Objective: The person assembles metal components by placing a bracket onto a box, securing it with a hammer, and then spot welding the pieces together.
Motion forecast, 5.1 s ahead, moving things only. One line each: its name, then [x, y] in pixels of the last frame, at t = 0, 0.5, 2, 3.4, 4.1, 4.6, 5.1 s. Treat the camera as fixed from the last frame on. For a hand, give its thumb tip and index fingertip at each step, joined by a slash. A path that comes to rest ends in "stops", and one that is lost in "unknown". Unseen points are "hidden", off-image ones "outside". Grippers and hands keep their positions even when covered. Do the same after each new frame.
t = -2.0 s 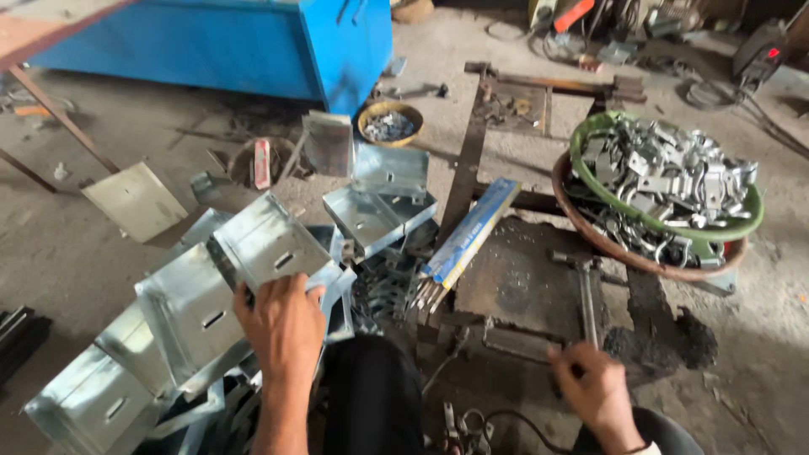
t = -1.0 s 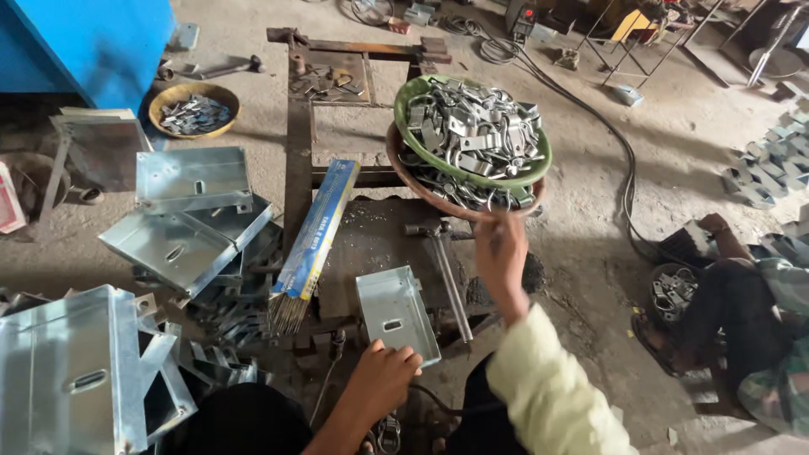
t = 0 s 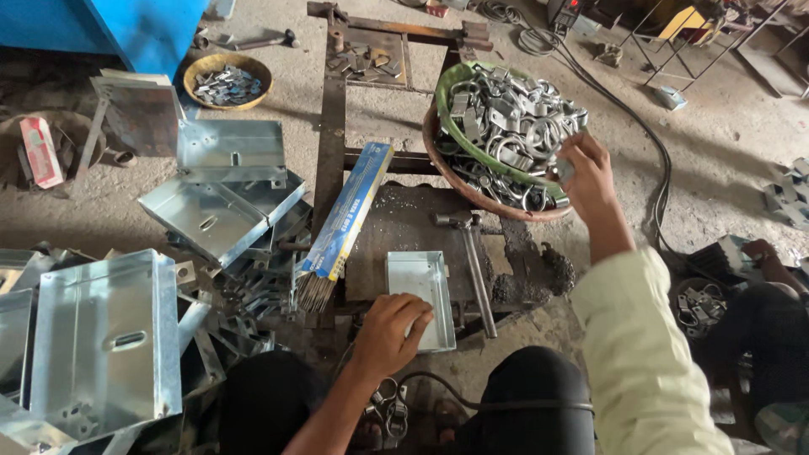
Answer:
slotted galvanized metal box: [420, 296] [415, 286] [392, 231] [407, 262] [408, 248] stops
metal bracket with ring: [566, 166] [411, 308] hidden [405, 250] [410, 239] stops
steel-handled hammer: [475, 268] [475, 268] [484, 295] [508, 242] stops
red and black welding electrode holder: hidden [611, 429] [611, 429] hidden [602, 424] [556, 283] [472, 291]
left hand: [429, 315]/[429, 310] [418, 295]/[410, 294] [369, 207]/[368, 216] [398, 250]/[395, 241] [412, 230]/[400, 235] [409, 235]/[410, 232] [406, 235]/[409, 231]
right hand: [559, 151]/[558, 148] [429, 330]/[433, 290] [461, 329]/[476, 298] [599, 343]/[590, 361] [607, 405]/[568, 404] [560, 290]/[556, 272] [448, 308]/[482, 285]

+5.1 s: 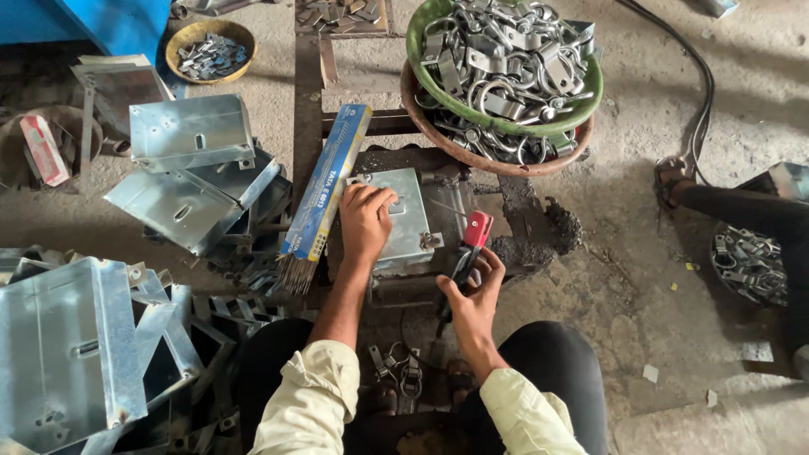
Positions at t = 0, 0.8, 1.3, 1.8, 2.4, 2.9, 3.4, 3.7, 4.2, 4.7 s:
red and black welding electrode holder: [466, 257] [450, 260] [447, 260] [446, 260] [447, 260] [456, 254] [446, 255] [449, 252] [514, 269] [584, 287]
right hand: [441, 278]/[480, 249] [425, 287]/[466, 255] [422, 290]/[463, 254] [421, 289]/[462, 253] [425, 289]/[458, 253] [428, 282]/[470, 248] [423, 284]/[460, 250] [425, 285]/[460, 246] [427, 281]/[467, 247] [618, 286]/[577, 268]

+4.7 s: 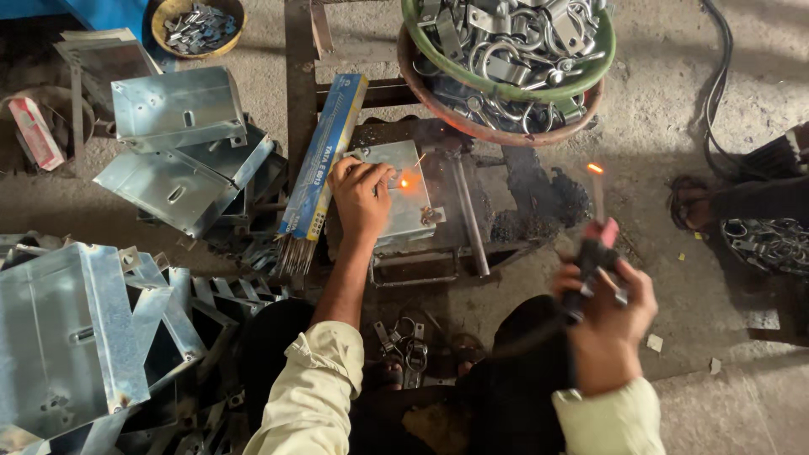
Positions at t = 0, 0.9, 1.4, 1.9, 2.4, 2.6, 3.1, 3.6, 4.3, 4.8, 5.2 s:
slotted galvanized metal box: [394, 193] [397, 181] [368, 183] [405, 240] [412, 260] [416, 262] [419, 255] [421, 256] [417, 256] [442, 270] [424, 249]
metal bracket with ring: [398, 183] [398, 170] [394, 191] [399, 244] [415, 250] [417, 247] [423, 245] [423, 242] [418, 253] [444, 277] [422, 272]
red and black welding electrode holder: [592, 265] [625, 395] [632, 406] stops
left hand: [389, 175]/[390, 169] [436, 222]/[360, 211] [328, 211]/[353, 208] [342, 301]/[410, 265] [347, 316]/[422, 287] [353, 314]/[425, 290] [362, 311]/[439, 291] [367, 303]/[432, 284] [360, 309]/[428, 283] [377, 310]/[449, 294] [376, 299]/[423, 284]
right hand: [627, 264]/[584, 245] [636, 351]/[632, 341] [558, 355]/[559, 339] [404, 311]/[418, 263] [420, 234]/[451, 190] [424, 229]/[448, 196] [433, 224]/[457, 192] [435, 221]/[436, 192] [433, 239]/[439, 211] [464, 272]/[463, 263] [407, 353]/[411, 323]

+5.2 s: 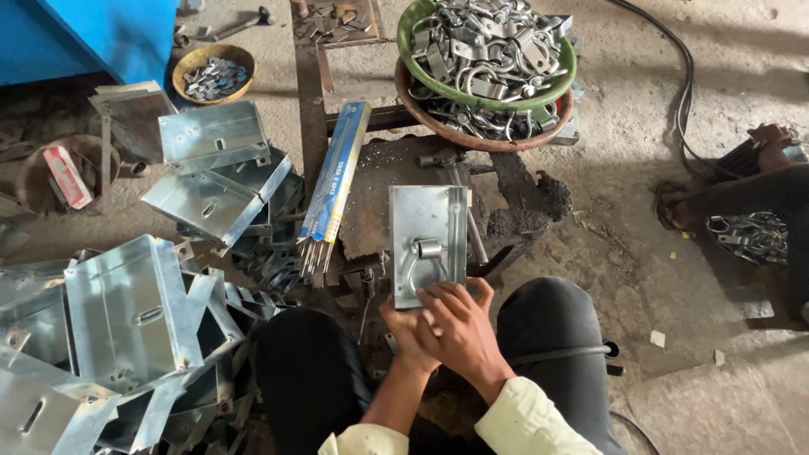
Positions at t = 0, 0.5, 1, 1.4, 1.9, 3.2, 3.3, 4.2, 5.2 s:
slotted galvanized metal box: [427, 245] [431, 244] [428, 244] [425, 236] [409, 200] stops
metal bracket with ring: [427, 259] [432, 257] [428, 259] [423, 241] [409, 190] [411, 189] [411, 189] hidden hidden
red and black welding electrode holder: [612, 358] [612, 358] [612, 358] [612, 358] [625, 365] [455, 225] [453, 224] [447, 227] [453, 235]
left hand: [388, 291]/[429, 275] [393, 289]/[441, 272] [391, 291]/[439, 275] [397, 277]/[424, 267] [380, 238]/[355, 178] [358, 232]/[343, 219] [358, 231]/[344, 218] [356, 231]/[343, 217] [352, 230]/[337, 220]
right hand: [419, 319]/[420, 292] [434, 315]/[415, 279] [431, 315]/[413, 279] [515, 311]/[505, 289] [600, 361]/[591, 353] [431, 248]/[466, 220] [430, 246]/[464, 218] [432, 245]/[454, 220] [443, 235]/[463, 216]

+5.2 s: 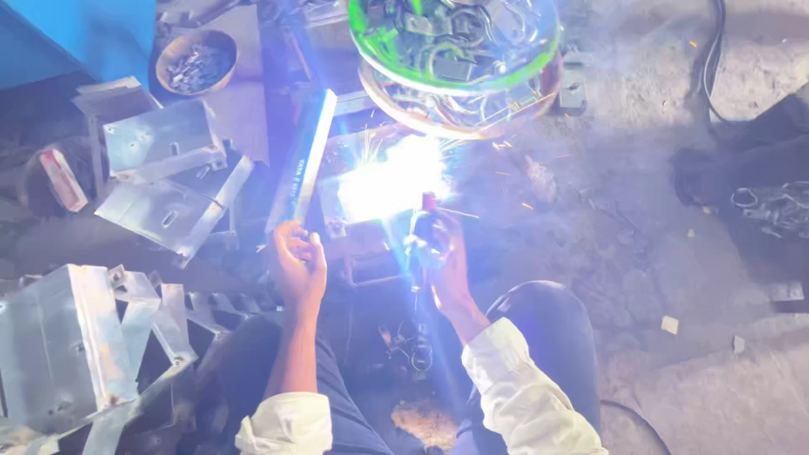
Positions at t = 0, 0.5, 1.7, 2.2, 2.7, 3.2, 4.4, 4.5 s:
red and black welding electrode holder: [426, 234] [393, 237] [357, 245] stops
left hand: [315, 233]/[298, 223] [295, 237]/[272, 230] [276, 237]/[252, 232] [275, 238]/[250, 233] stops
right hand: [413, 236]/[439, 211] [413, 267]/[410, 233] [397, 265]/[373, 235] [392, 267]/[366, 237] [397, 268]/[373, 234] stops

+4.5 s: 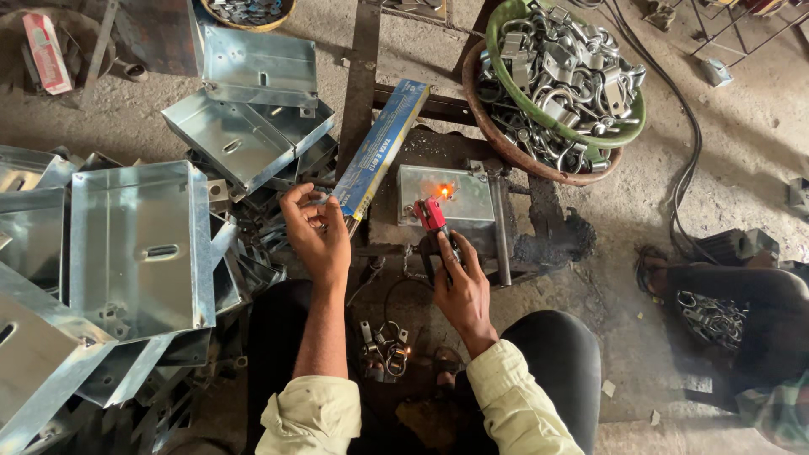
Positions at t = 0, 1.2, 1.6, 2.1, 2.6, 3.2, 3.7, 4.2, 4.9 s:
slotted galvanized metal box: [445, 197] [445, 197] [445, 197] [445, 197] [453, 199] [460, 222] [476, 257] [445, 201] [451, 171]
metal bracket with ring: [440, 192] [440, 192] [440, 192] [440, 192] [447, 194] [478, 242] [460, 249] hidden hidden
steel-handled hammer: [501, 227] [501, 227] [501, 227] [501, 227] [501, 227] [501, 227] [501, 227] [513, 217] [499, 283]
red and black welding electrode holder: [436, 236] [439, 242] [608, 267] [605, 387] [618, 392] stops
left hand: [335, 200]/[311, 186] [333, 203]/[308, 187] [361, 219]/[349, 182] [402, 235]/[393, 157] [428, 234]/[406, 150] [438, 236]/[416, 243] [387, 215]/[407, 218] [460, 158]/[442, 177] [469, 126]/[456, 136]
right hand: [444, 265]/[440, 232] [444, 266]/[441, 240] [622, 300]/[613, 263] [611, 382]/[577, 370] [659, 399]/[653, 401] [445, 285]/[457, 263] [570, 284]/[549, 283] [512, 257]/[541, 231] [504, 307]/[493, 307]

